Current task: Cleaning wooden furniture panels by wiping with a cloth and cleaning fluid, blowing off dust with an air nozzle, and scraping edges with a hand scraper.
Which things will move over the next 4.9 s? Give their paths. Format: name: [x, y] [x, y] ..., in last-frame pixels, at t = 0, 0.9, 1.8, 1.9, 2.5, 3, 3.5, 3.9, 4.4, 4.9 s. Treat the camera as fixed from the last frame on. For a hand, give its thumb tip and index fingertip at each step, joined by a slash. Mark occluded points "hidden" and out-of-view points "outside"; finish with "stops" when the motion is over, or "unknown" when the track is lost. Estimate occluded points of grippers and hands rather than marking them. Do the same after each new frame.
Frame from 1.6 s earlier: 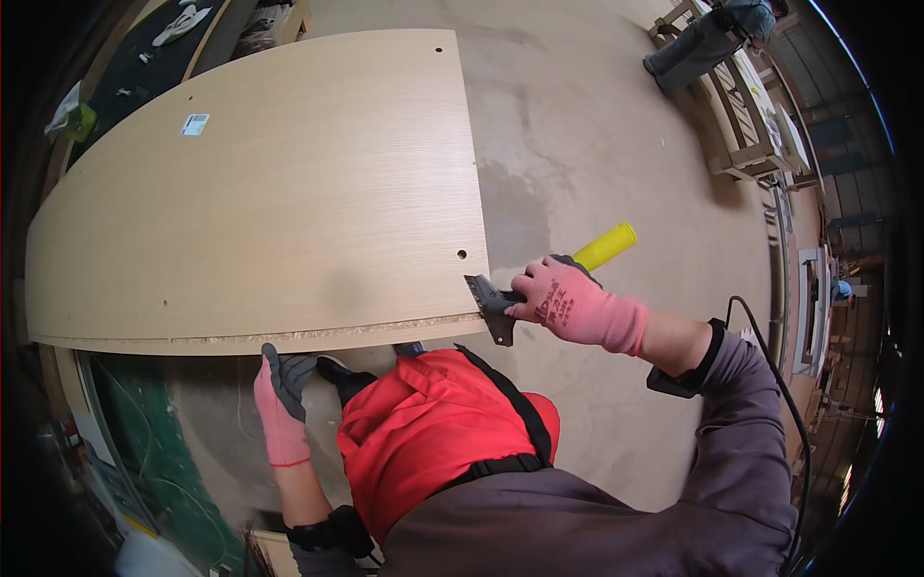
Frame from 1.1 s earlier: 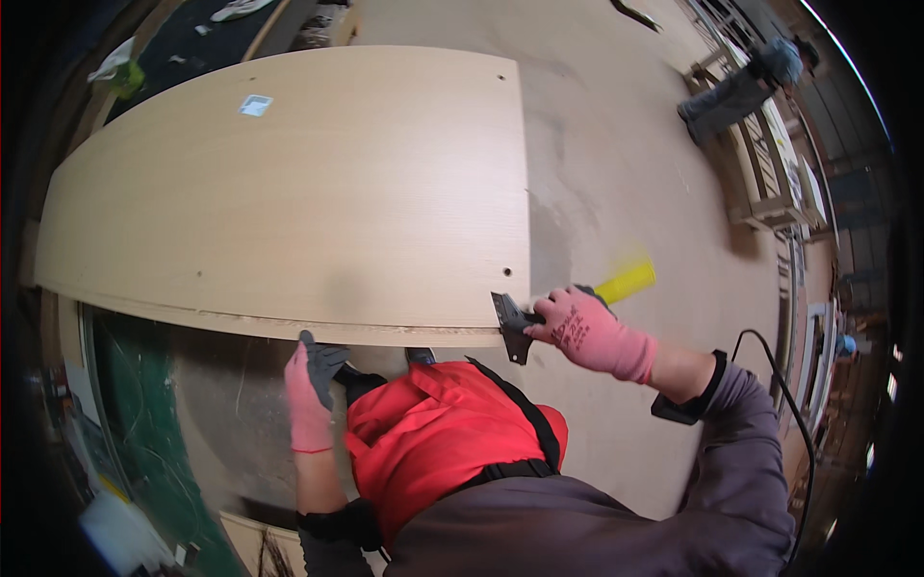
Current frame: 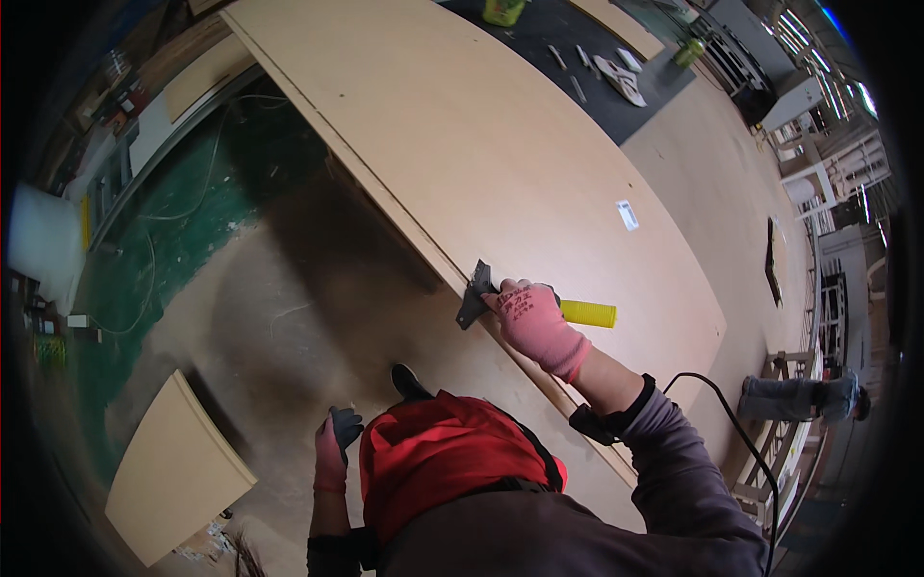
hand scraper with yellow handle: [531, 304] [356, 111] [304, 59] [297, 53] [407, 52] [658, 247] [627, 170] [577, 109] [489, 30] outside
left hand: [329, 411]/[350, 411] [239, 281]/[257, 284] [231, 193]/[246, 200] [225, 188]/[240, 195] [252, 89]/[266, 95] [262, 87]/[267, 86] [255, 87]/[260, 90] [252, 79]/[253, 83] [228, 67]/[237, 71] [233, 57]/[244, 63]
right hand: [494, 308]/[494, 302] [331, 114]/[327, 113] [283, 66]/[282, 68] [276, 60]/[276, 62] [399, 59]/[398, 46] [649, 234]/[655, 222] [614, 163]/[609, 155] [560, 107]/[557, 100] [470, 30]/[472, 30] outside

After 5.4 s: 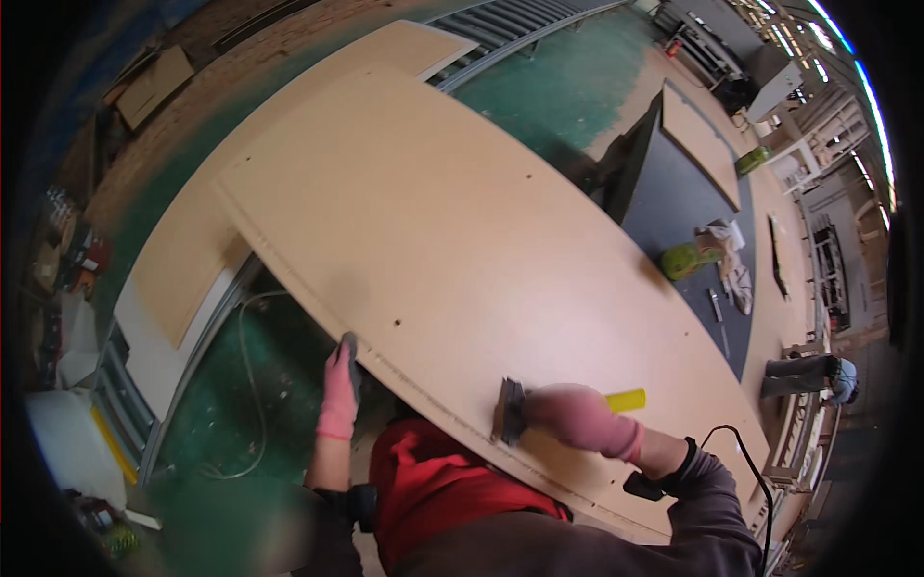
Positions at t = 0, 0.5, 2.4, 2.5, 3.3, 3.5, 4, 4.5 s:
hand scraper with yellow handle: [569, 407] [473, 381] [267, 198] [265, 189] [232, 214] [228, 200] [254, 194] [259, 183]
left hand: [346, 340]/[359, 333] [299, 425]/[319, 417] [218, 239]/[234, 243] [220, 237]/[235, 241] [221, 180]/[238, 189] [221, 184]/[239, 191] [219, 186]/[241, 190] [231, 176]/[253, 184]
right hand: [549, 419]/[531, 407] [433, 400]/[421, 382] [244, 214]/[244, 211] [240, 205]/[241, 200] [229, 200]/[239, 190] [226, 183]/[234, 180] [253, 172]/[259, 175] [254, 168]/[263, 164]

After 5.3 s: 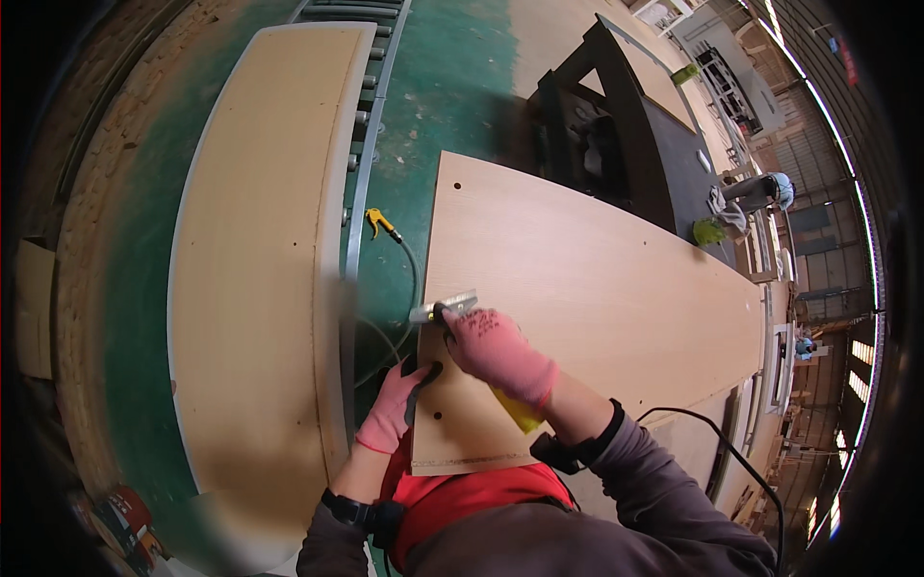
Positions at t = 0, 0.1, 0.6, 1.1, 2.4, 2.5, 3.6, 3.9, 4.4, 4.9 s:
hand scraper with yellow handle: [482, 359] [484, 340] [484, 239] [572, 212] [656, 232] [652, 229] [511, 158] [511, 176] [494, 225] [487, 204]
left hand: [432, 368]/[439, 352] [434, 368]/[440, 354] [430, 375]/[438, 361] [419, 361]/[413, 344] [418, 173]/[408, 156] [417, 174]/[408, 156] [429, 348]/[427, 326] [433, 347]/[431, 324] [437, 293]/[435, 275] [438, 296]/[437, 277]
right hand: [453, 338]/[452, 319] [455, 315]/[455, 298] [463, 205]/[463, 206] [551, 203]/[550, 178] [642, 235]/[632, 224] [638, 233]/[628, 222] [485, 166]/[467, 159] [486, 183]/[471, 171] [470, 205]/[468, 190] [465, 177]/[469, 174]

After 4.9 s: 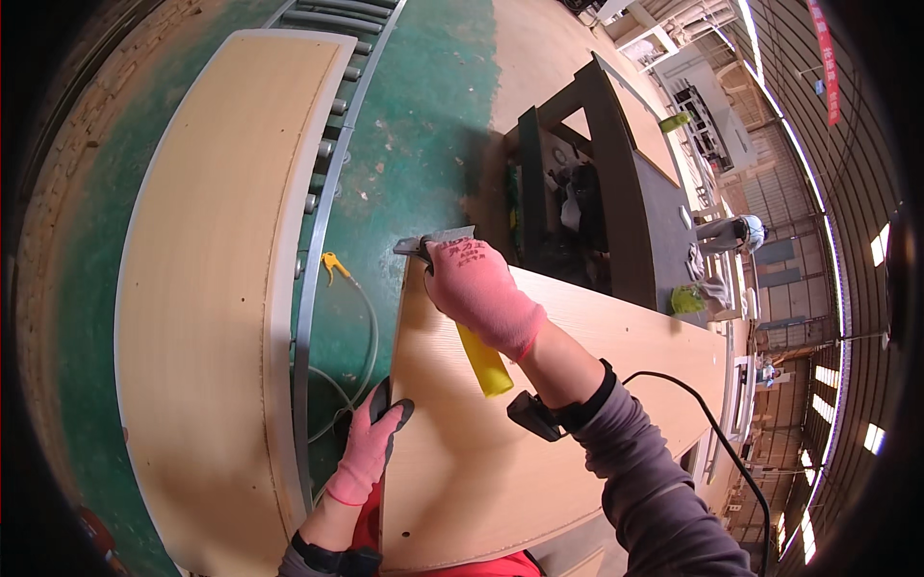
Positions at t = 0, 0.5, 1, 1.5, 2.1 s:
hand scraper with yellow handle: [463, 310] [472, 290] [489, 267] [556, 319] [635, 441]
left hand: [401, 409]/[399, 381] [403, 410]/[401, 383] [402, 409]/[399, 380] [402, 250]/[384, 228] [296, 419]/[315, 409]
right hand: [439, 275]/[444, 268] [453, 248]/[439, 232] [468, 276]/[445, 248] [554, 330]/[541, 292] [632, 454]/[635, 425]

